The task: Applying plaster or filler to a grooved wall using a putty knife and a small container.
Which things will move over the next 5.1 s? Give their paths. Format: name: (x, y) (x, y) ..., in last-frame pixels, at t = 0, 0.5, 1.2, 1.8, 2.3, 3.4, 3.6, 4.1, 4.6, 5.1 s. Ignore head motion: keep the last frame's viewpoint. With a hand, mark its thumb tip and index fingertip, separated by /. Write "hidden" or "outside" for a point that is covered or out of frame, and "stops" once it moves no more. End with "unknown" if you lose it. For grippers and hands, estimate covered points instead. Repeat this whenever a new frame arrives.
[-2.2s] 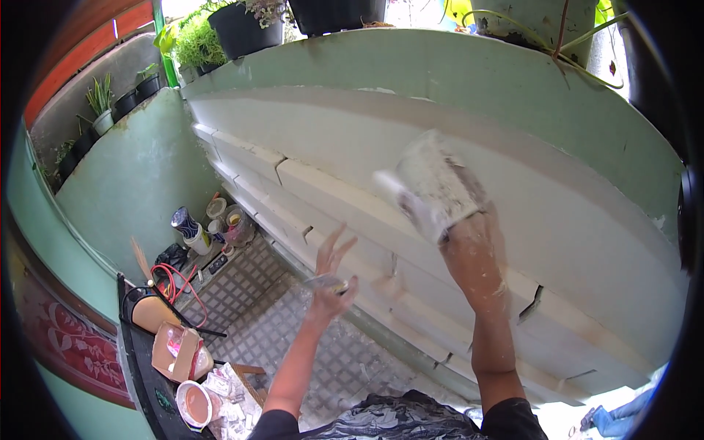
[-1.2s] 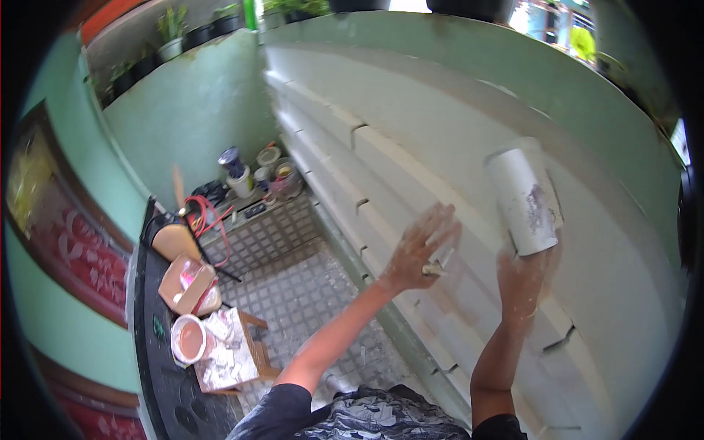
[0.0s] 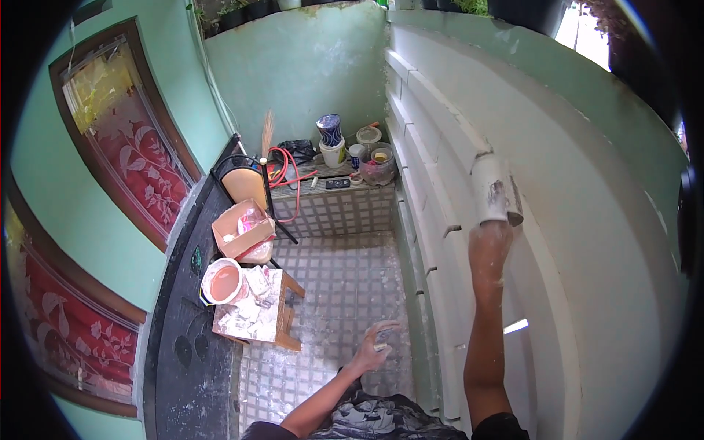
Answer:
rolled sheet of dusty sandpaper: (496, 191) (459, 217) (490, 202) (493, 245) (537, 161) (463, 94) (451, 100) (454, 97) (449, 102) (422, 81)
putty knife: (380, 346) (344, 316) (338, 286) (378, 265) (456, 228) (399, 281) (379, 291) (346, 290) (330, 281) (346, 249)
left hand: (387, 346)/(397, 327) (353, 329)/(362, 316) (349, 301)/(359, 289) (392, 271)/(402, 264) (462, 226)/(472, 197) (399, 287)/(416, 269) (379, 296)/(395, 287) (352, 297)/(363, 285) (334, 286)/(343, 269) (351, 257)/(357, 242)
right hand: (477, 230)/(479, 223) (462, 248)/(468, 228) (467, 231)/(477, 205) (463, 267)/(475, 242) (514, 208)/(517, 178) (464, 110)/(463, 108) (455, 112)/(452, 103) (461, 116)/(461, 109) (443, 117)/(446, 116) (416, 91)/(418, 93)

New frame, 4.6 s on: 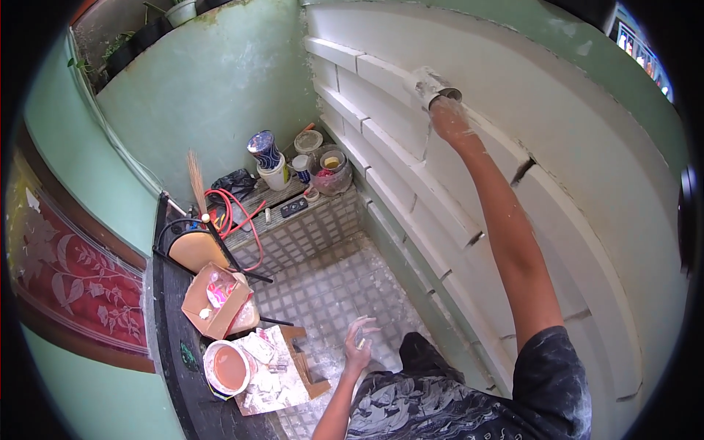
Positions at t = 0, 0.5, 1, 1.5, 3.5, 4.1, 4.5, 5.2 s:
rolled sheet of dusty sandpaper: (435, 89) (379, 66) (378, 63) (419, 70) (374, 171) (389, 214) (355, 216) (366, 200)
putty knife: (361, 340) (359, 296) (361, 248) (352, 237) (288, 223) (305, 215) (296, 223) (290, 219)
left hand: (367, 343)/(369, 323) (368, 302)/(367, 283) (372, 256)/(378, 243) (361, 248)/(369, 237) (302, 230)/(305, 222) (313, 223)/(319, 216) (307, 230)/(310, 224) (303, 226)/(304, 219)
right hand: (431, 110)/(432, 106) (375, 79)/(376, 81) (371, 84)/(371, 86) (422, 99)/(420, 93) (377, 179)/(377, 178) (388, 230)/(389, 230) (367, 225)/(368, 225) (373, 213)/(373, 214)

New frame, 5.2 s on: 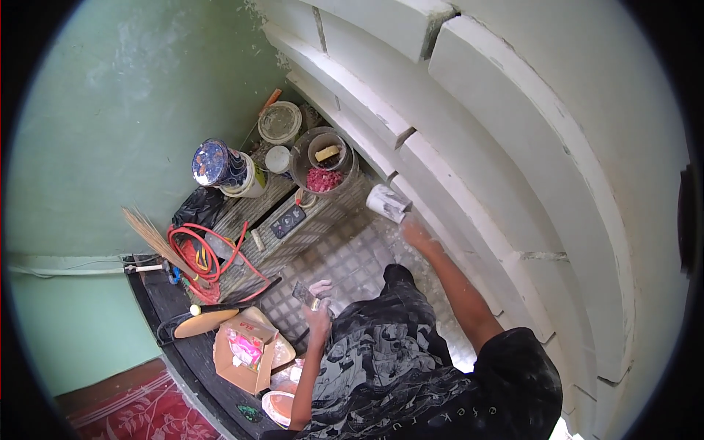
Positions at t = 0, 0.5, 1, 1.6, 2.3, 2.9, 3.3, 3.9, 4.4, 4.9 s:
rolled sheet of dusty sandpaper: (388, 203) (380, 172) (366, 147) (365, 168) (386, 277) (401, 268) (512, 278) (528, 324) (561, 381) (591, 419)
putty knife: (307, 296) (303, 295) (310, 310) (304, 312) (316, 301) (328, 313) (333, 319) (364, 330) (404, 377) (407, 411)
left hand: (328, 301)/(327, 290) (326, 299)/(324, 289) (333, 308)/(328, 298) (325, 307)/(321, 297) (339, 308)/(338, 295) (348, 323)/(351, 309) (351, 328)/(354, 314) (382, 335)/(383, 325) (418, 375)/(415, 368) (423, 408)/(415, 401)
right hand: (402, 224)/(401, 223) (389, 194)/(388, 193) (365, 163)/(366, 162) (368, 189)/(370, 188) (391, 294)/(391, 291) (417, 285)/(415, 282) (497, 308)/(508, 294) (514, 352)/(519, 343) (548, 386)/(561, 381) (576, 424)/(583, 424)

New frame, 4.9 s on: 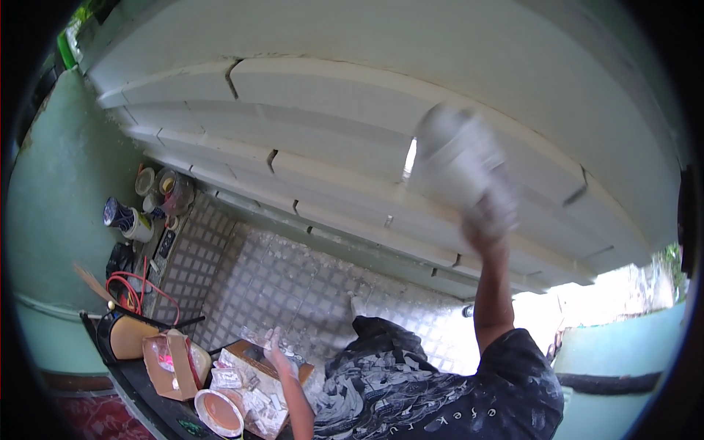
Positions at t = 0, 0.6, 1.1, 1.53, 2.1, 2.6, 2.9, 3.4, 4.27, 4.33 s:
rolled sheet of dusty sandpaper: (468, 167) (610, 181) (606, 209) (620, 240) (578, 288) (632, 272) (605, 201) (515, 182) (479, 147) (488, 153)
putty knife: (264, 342) (316, 378) (333, 362) (447, 299) (465, 221) (385, 309) (353, 258) (300, 224) (238, 181) (239, 183)
left hand: (278, 333)/(271, 330) (335, 374)/(317, 365) (358, 355)/(343, 344) (462, 294)/(458, 270) (478, 220)/(497, 198) (416, 308)/(418, 302) (388, 264)/(392, 258) (326, 230)/(330, 225) (267, 171)/(272, 167) (267, 174)/(272, 171)
right hand: (457, 204)/(459, 183) (579, 194)/(591, 172) (590, 229)/(601, 216) (611, 257)/(617, 246) (591, 283)/(597, 268) (613, 287)/(632, 277) (585, 225)/(595, 211) (537, 220)/(558, 196) (457, 157)/(489, 153) (479, 161)/(492, 151)

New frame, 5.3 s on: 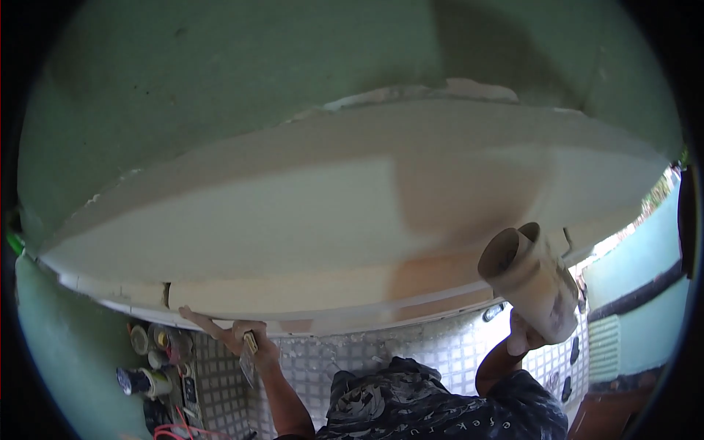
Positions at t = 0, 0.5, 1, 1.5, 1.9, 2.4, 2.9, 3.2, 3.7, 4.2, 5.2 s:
rolled sheet of dusty sandpaper: (530, 283) (468, 323) (382, 277) (201, 306) (249, 334) (425, 302) (518, 303) (490, 302) (589, 268) (560, 276) (489, 304)
putty knife: (249, 354) (239, 386) (279, 431) outside outside outside (296, 436) (314, 438) (373, 417) (408, 401) (417, 414)
left hand: (249, 322)/(251, 329) (254, 362)/(252, 365) (288, 421)/(290, 423) outside outside outside (308, 431)/(311, 428) (325, 431)/(329, 429) (384, 407)/(386, 404) (418, 392)/(418, 389) (416, 408)/(405, 404)
right hand: (503, 282)/(504, 265) (442, 333)/(443, 311) (381, 300)/(372, 279) (225, 321)/(218, 317) (263, 340)/(239, 338) (422, 317)/(423, 304) (503, 311)/(516, 302) (484, 312)/(485, 301) (577, 283)/(578, 279) (555, 276)/(554, 273) (486, 313)/(480, 304)

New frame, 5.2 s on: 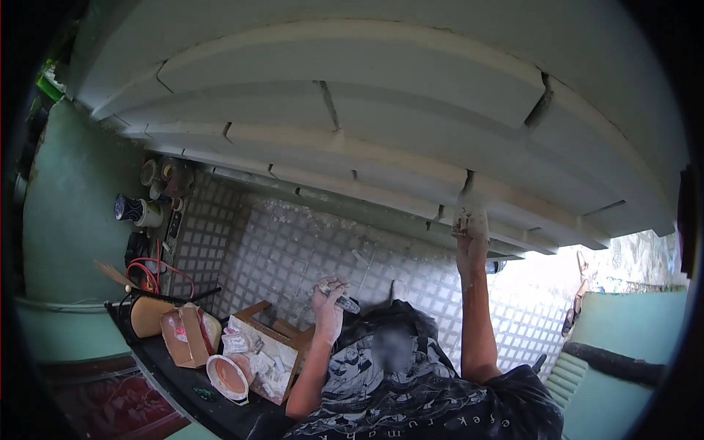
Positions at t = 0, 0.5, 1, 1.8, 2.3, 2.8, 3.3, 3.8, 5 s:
rolled sheet of dusty sandpaper: (471, 220) (380, 201) (293, 173) (376, 203) (437, 210) (466, 229) (526, 286) (529, 251) (556, 267)
putty knife: (339, 299) (302, 301) (241, 310) (232, 278) (346, 210) (399, 188) (394, 185) (384, 184) (391, 187)
left hand: (340, 291)/(332, 280) (299, 297)/(291, 287) (254, 309)/(249, 309) (238, 272)/(228, 258) (335, 215)/(353, 194) (382, 184)/(384, 187) (388, 180)/(386, 183) (382, 176)/(378, 179) (378, 190)/(387, 188)
right hand: (462, 227)/(461, 214) (385, 206)/(383, 194) (289, 170)/(289, 165) (379, 205)/(377, 192) (438, 213)/(442, 201) (452, 248)/(457, 231) (514, 294)/(521, 289) (523, 264)/(526, 251) (543, 278)/(541, 278)

